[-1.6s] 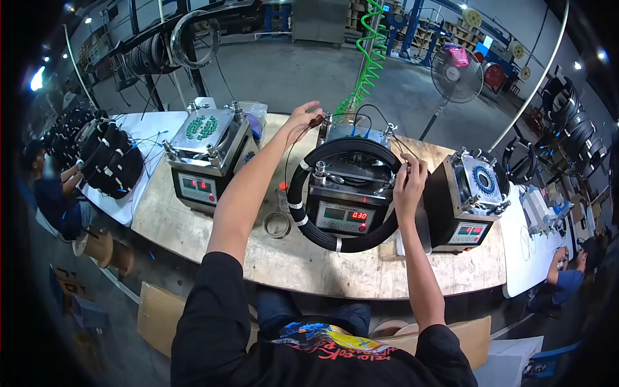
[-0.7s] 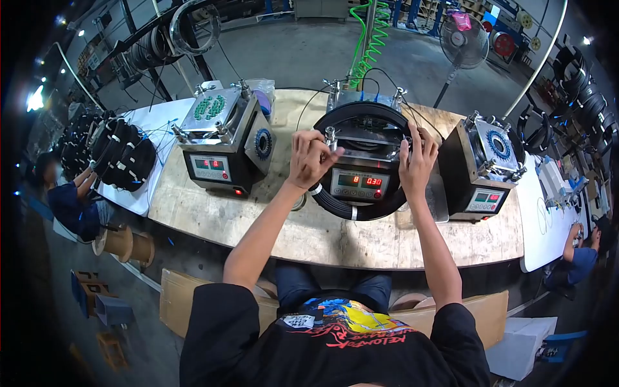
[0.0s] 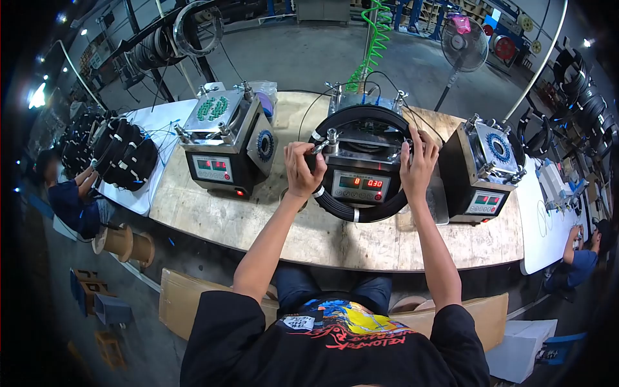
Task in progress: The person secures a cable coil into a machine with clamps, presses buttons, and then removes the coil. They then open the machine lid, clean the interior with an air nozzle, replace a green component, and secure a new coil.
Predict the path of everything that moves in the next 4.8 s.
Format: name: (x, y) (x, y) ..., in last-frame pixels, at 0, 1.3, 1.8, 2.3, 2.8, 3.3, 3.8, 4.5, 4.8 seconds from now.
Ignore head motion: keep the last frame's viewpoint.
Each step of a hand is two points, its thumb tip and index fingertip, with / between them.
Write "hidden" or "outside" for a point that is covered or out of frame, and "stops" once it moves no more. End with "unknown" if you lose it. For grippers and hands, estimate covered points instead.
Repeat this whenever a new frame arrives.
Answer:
left hand: (319, 151)/(312, 146) (329, 142)/(319, 127) stops
right hand: (406, 145)/(413, 127) (419, 159)/(427, 154) (420, 162)/(424, 152) (419, 157)/(426, 148) (377, 198)/(389, 175) (377, 199)/(386, 171) (390, 198)/(402, 181) (422, 164)/(416, 162) (421, 164)/(428, 156)

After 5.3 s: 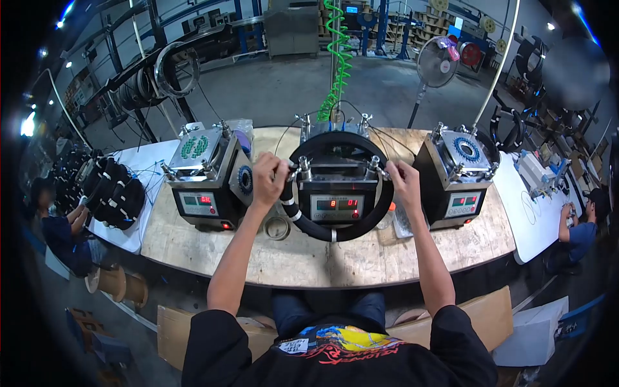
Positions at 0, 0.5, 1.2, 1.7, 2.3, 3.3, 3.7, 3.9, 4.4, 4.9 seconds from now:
left hand: (284, 163)/(282, 165) (299, 116)/(302, 121) (300, 122)/(300, 121) (284, 112)/(292, 122) (311, 111)/(303, 111) (281, 136)/(286, 141) (278, 154)/(282, 168) (279, 157)/(280, 165) (289, 178)/(274, 175) (298, 198)/(283, 198)
right hand: (388, 164)/(388, 171) (372, 110)/(367, 109) (371, 116)/(368, 123) (379, 113)/(371, 117) (364, 117)/(370, 111) (393, 147)/(386, 143) (402, 158)/(389, 159) (399, 159)/(390, 165) (386, 179)/(392, 167) (380, 199)/(397, 182)

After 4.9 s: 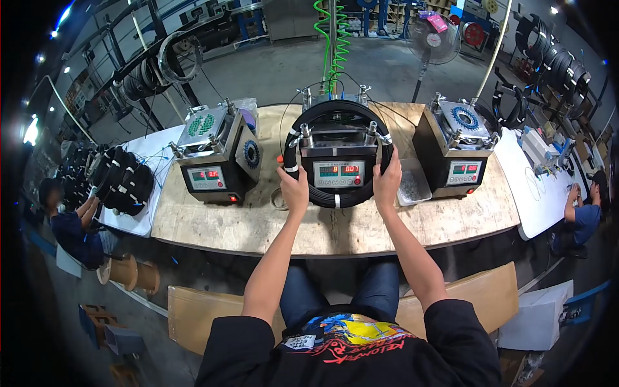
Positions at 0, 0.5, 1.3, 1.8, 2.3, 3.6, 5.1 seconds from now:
left hand: (301, 165)/(287, 166) (306, 174)/(296, 176) (322, 188)/(301, 186) (323, 188)/(303, 184) (282, 152)/(284, 149) (332, 113)/(326, 99) (284, 116)/(273, 105)
right hand: (380, 163)/(396, 146) (378, 167)/(397, 149) (356, 189)/(373, 184) (358, 189)/(378, 184) (396, 143)/(391, 141) (352, 113)/(354, 96) (361, 110)/(367, 96)

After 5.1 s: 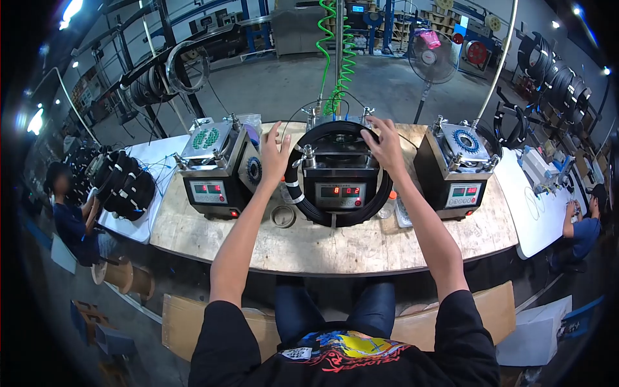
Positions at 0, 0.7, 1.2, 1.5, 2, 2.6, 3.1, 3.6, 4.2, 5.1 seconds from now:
left hand: (288, 136)/(278, 124) (288, 147)/(286, 146) (280, 155)/(296, 173) (279, 157)/(297, 173) (298, 139)/(291, 135) (334, 134)/(329, 121) (305, 138)/(309, 130) (295, 165)/(293, 147) (300, 178)/(282, 166) (320, 215)/(312, 203)
right hand: (364, 133)/(371, 120) (390, 153)/(387, 157) (391, 157)/(386, 164) (393, 156)/(386, 168) (385, 138)/(390, 128) (359, 138)/(359, 123) (386, 146)/(383, 135) (383, 168)/(392, 148) (382, 176)/(396, 160) (374, 204)/(378, 197)

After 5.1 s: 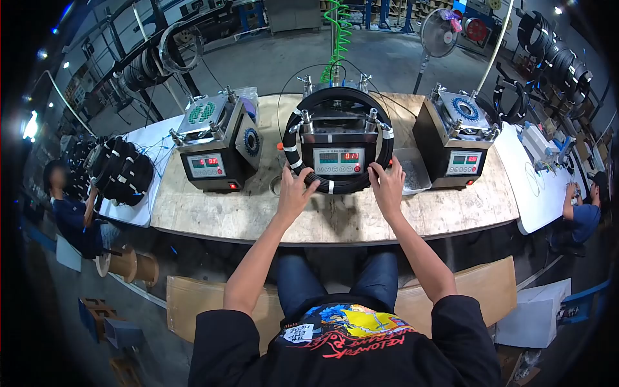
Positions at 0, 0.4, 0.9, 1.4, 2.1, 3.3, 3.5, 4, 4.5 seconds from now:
left hand: (318, 181)/(310, 170) (328, 195)/(314, 171) (333, 197)/(328, 179) (330, 194)/(324, 179) (305, 171)/(297, 160) (286, 117)/(283, 114) (307, 98)/(306, 91) (313, 96)/(315, 91) (297, 98)/(306, 100)
right hand: (373, 169)/(377, 162) (359, 188)/(364, 175) (345, 200)/(348, 180) (349, 194)/(351, 179) (379, 166)/(385, 152) (385, 104)/(386, 97) (359, 99)/(361, 89) (357, 100)/(360, 87) (379, 101)/(379, 97)

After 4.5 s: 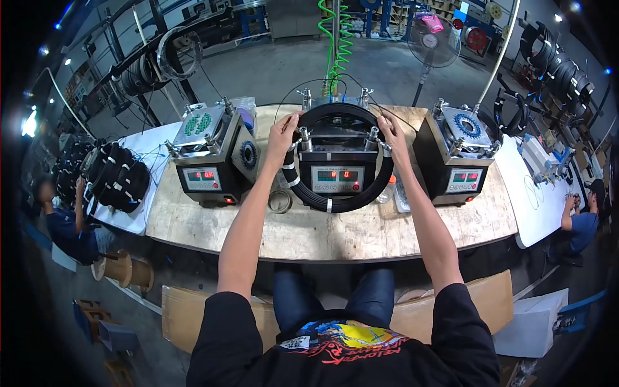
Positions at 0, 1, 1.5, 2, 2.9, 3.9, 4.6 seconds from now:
left hand: (295, 114)/(305, 115) (273, 130)/(275, 126) (276, 138)/(281, 144) (288, 155)/(287, 158) (301, 174)/(290, 173) (313, 191)/(292, 185) (319, 195)/(297, 189)
right hand: (380, 119)/(380, 114) (397, 128)/(389, 130) (396, 135)/(390, 135) (386, 152)/(394, 143) (379, 170)/(398, 154) (367, 188)/(387, 179) (356, 196)/(374, 186)

